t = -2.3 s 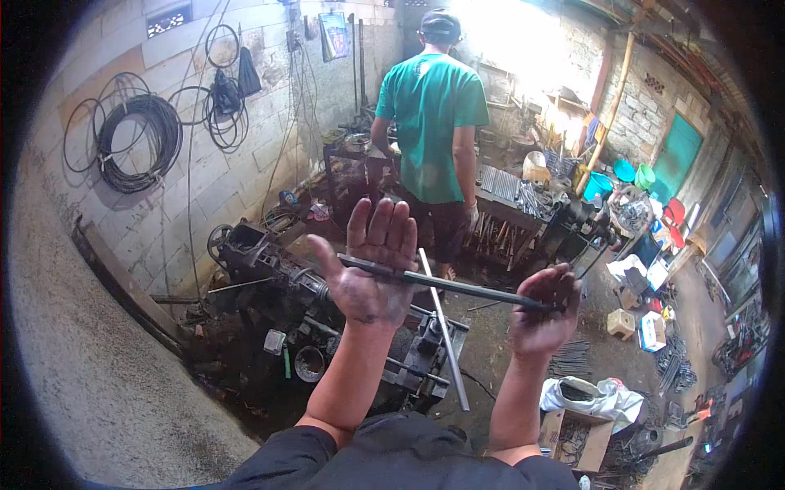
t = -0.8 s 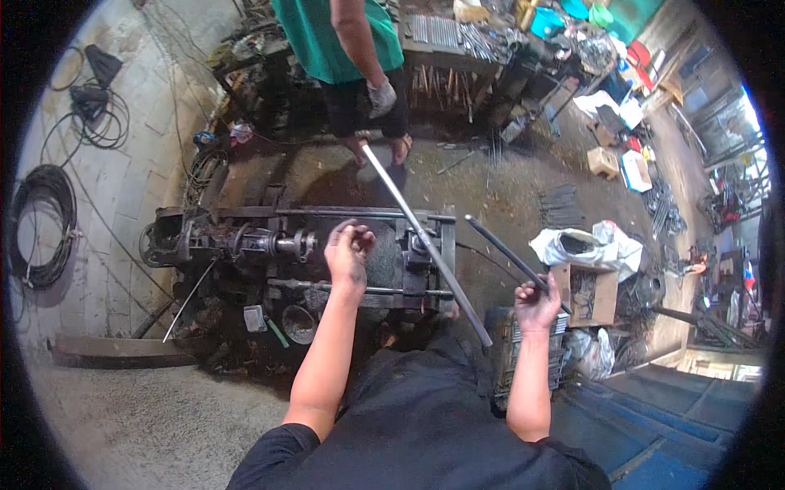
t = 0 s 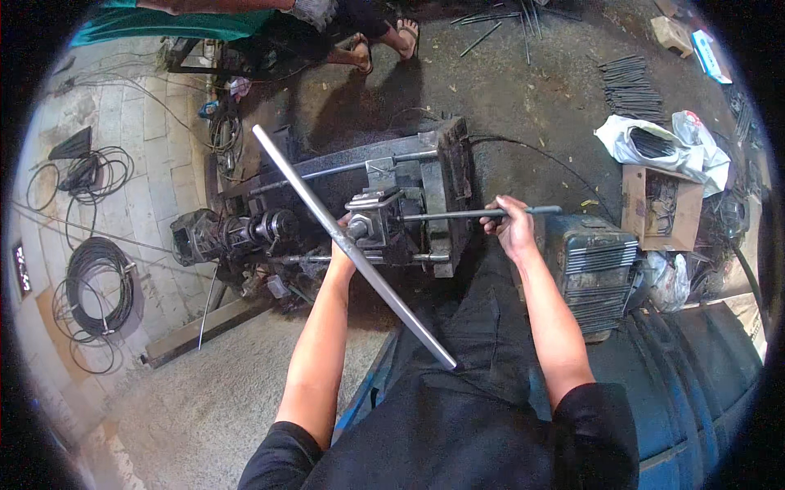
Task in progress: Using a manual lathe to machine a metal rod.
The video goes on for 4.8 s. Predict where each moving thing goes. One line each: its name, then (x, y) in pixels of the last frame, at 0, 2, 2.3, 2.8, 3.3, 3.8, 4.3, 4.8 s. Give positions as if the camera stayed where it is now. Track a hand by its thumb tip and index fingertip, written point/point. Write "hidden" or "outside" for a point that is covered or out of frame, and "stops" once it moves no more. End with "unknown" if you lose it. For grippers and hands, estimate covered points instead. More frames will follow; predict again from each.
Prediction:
dark metal rod: (472, 214) (382, 211) (377, 208) (385, 211) (372, 213) (363, 217) stops
long silver vise handle bar: (347, 245) (373, 219) (369, 217) (384, 229) (324, 252) (356, 239) (367, 221) (368, 216)
left hand: (365, 220)/(368, 209) (357, 198)/(361, 190) (356, 193)/(361, 185) (351, 197)/(354, 191) (343, 202)/(346, 198) (348, 212)/(357, 206) (403, 325)/(363, 282) (362, 308)/(355, 304)
right hand: (502, 197)/(494, 204) (390, 239)/(369, 232) (390, 235)/(362, 226) (390, 236)/(366, 204) (344, 329)/(370, 319) (394, 271)/(395, 247) (363, 106)/(333, 105) (372, 95)/(370, 91)

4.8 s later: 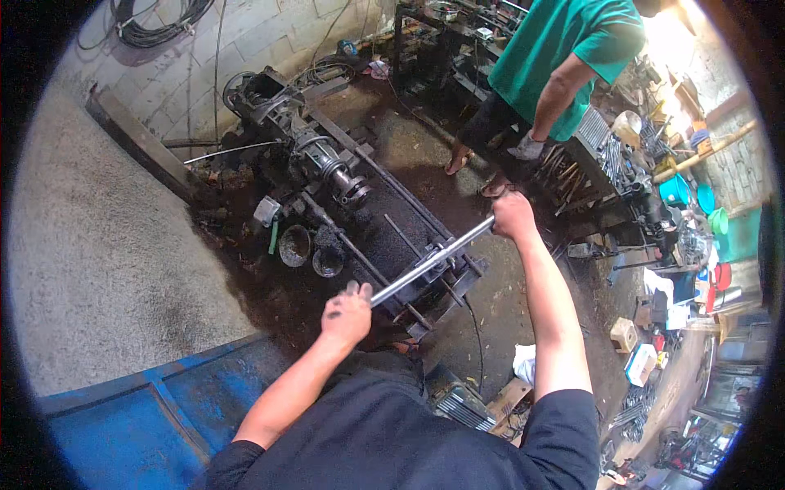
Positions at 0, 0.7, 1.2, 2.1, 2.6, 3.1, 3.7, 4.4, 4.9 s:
long silver vise handle bar: (432, 261) (433, 260) (435, 255) (430, 312) (431, 322) (426, 292) (424, 268) stops
sliding lathe carriage with vise: (432, 269) (432, 269) (432, 269) (428, 298) (436, 312) (427, 291) (429, 293) (423, 268) (423, 268)
small red-handled brush: hidden hidden hidden hidden (390, 339) (383, 330) (372, 339) (354, 340) (352, 299)
left hand: (363, 303)/(360, 296) (362, 258)/(353, 258) (358, 226)/(351, 220) (385, 326)/(394, 325) (390, 317)/(399, 316) (379, 304)/(391, 304) (360, 309)/(377, 308) (375, 224)/(392, 225) (382, 222)/(387, 222)
right hand: (499, 218)/(499, 214) (511, 257)/(515, 256) (504, 291)/(510, 286) (385, 332)/(398, 335) (385, 325)/(395, 328) (375, 333)/(378, 336) (359, 344)/(361, 346) (335, 353)/(339, 351) (345, 310)/(346, 308)

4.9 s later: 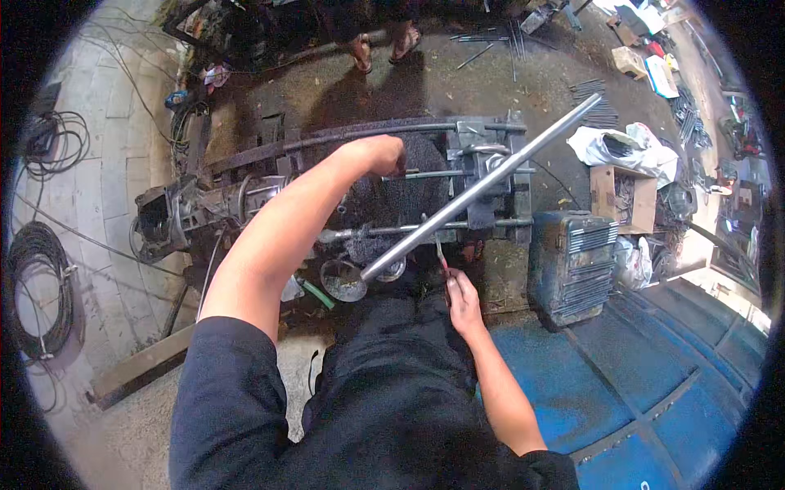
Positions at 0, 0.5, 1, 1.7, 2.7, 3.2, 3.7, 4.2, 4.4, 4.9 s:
small red-handled brush: (444, 265) (433, 215) (430, 208) (429, 209) (429, 230) (370, 293) (371, 290) (441, 225) (433, 209) (432, 208)
right hand: (450, 282)/(448, 276) (443, 243)/(439, 241) (436, 233)/(430, 235) (436, 229)/(431, 229) (435, 247)/(434, 245) (378, 298)/(377, 291) (376, 292)/(380, 291) (448, 250)/(447, 240) (443, 233)/(440, 223) (439, 233)/(437, 222)

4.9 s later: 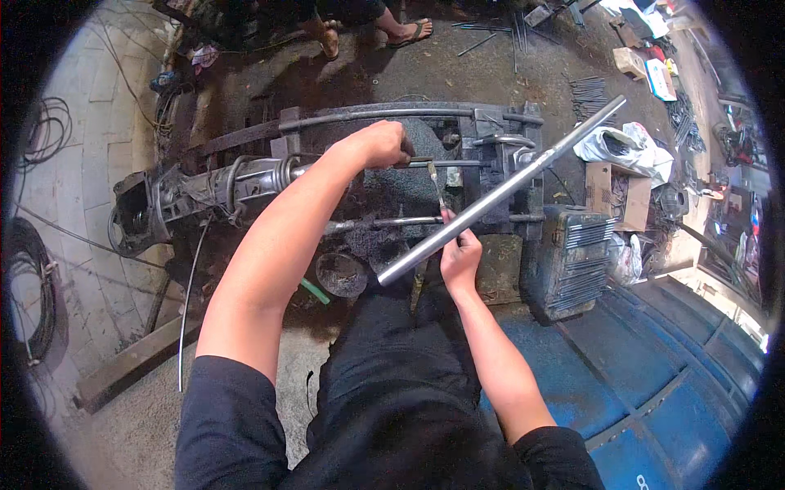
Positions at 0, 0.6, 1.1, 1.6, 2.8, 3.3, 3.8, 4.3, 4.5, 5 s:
small red-handled brush: (440, 198) (432, 185) (413, 196) (424, 204) (412, 198) (430, 201) (439, 197) (441, 204) (441, 196) (434, 210)
short brownish metal piece: (417, 159) (413, 96) (381, 198) (412, 248) (418, 247) (415, 246) (415, 245) (415, 244) (417, 244) (426, 254)
left hand: (403, 162)/(406, 156) (404, 117)/(403, 104) (374, 215)/(373, 196) (405, 264)/(405, 254) (407, 264)/(411, 252) (406, 264)/(408, 257) (408, 265)/(405, 257) (405, 263)/(405, 261) (408, 260)/(407, 259) (402, 270)/(404, 258)
right hand: (448, 226)/(446, 214) (436, 215)/(437, 199) (425, 221)/(424, 206) (437, 225)/(437, 209) (435, 221)/(432, 202) (450, 227)/(446, 210) (455, 228)/(451, 211) (454, 233)/(451, 214) (453, 226)/(450, 207) (449, 241)/(448, 224)

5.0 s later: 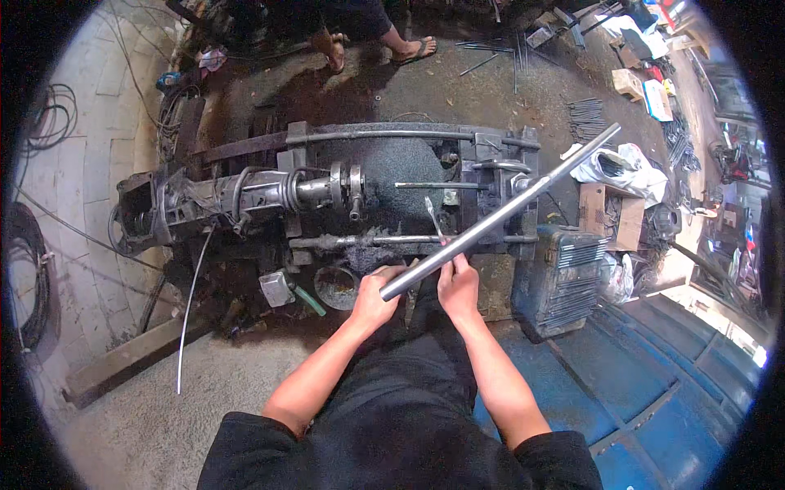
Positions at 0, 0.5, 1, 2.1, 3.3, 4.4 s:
long silver vise handle bar: (516, 203) (516, 203) (502, 185) (515, 209) stops
small red-handled brush: (438, 229) (456, 294) (494, 262) stops
thin silver gear lever: (189, 307) (189, 307) (189, 307) (189, 307) (149, 270) (140, 252)
left hand: (403, 285)/(405, 274) (430, 289)/(426, 281) (480, 252)/(467, 250) (340, 317)/(350, 318) (123, 210)/(115, 198) (129, 209)/(119, 194)
right hand: (449, 259)/(449, 243) (464, 311)/(467, 305) (487, 278)/(495, 260) (361, 339)/(347, 315) (159, 245)/(164, 243) (169, 256)/(172, 246)

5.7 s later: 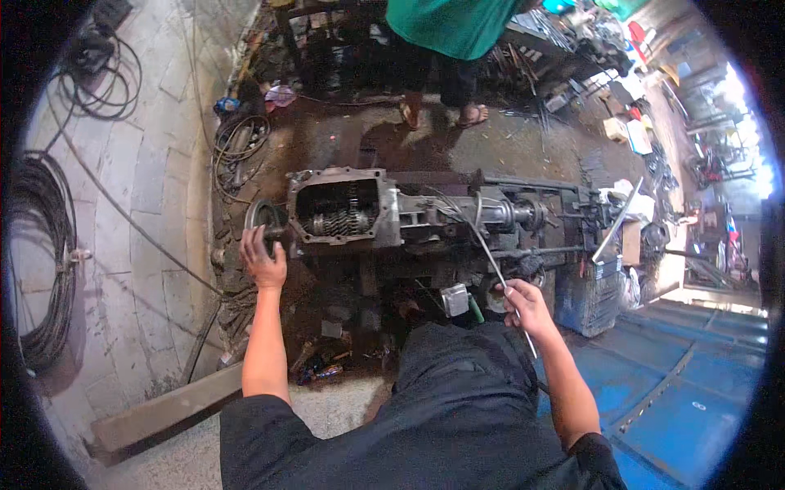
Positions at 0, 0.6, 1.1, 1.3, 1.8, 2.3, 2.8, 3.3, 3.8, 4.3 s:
thin silver gear lever: (503, 282) (492, 297) (483, 298) (482, 295) (451, 307) stops
left hand: (275, 242)/(264, 227) (450, 296)/(450, 280) (464, 286)/(469, 274) (467, 294)/(469, 273) (463, 307)/(461, 316) (500, 232)/(490, 228) (502, 189)/(489, 193) (504, 189)/(493, 191) stops
right hand: (506, 288)/(497, 293) (492, 305)/(486, 307) (474, 287)/(473, 290) (492, 291)/(489, 301) (600, 232)/(611, 217) (585, 212)/(589, 196) (589, 220)/(593, 204) stops

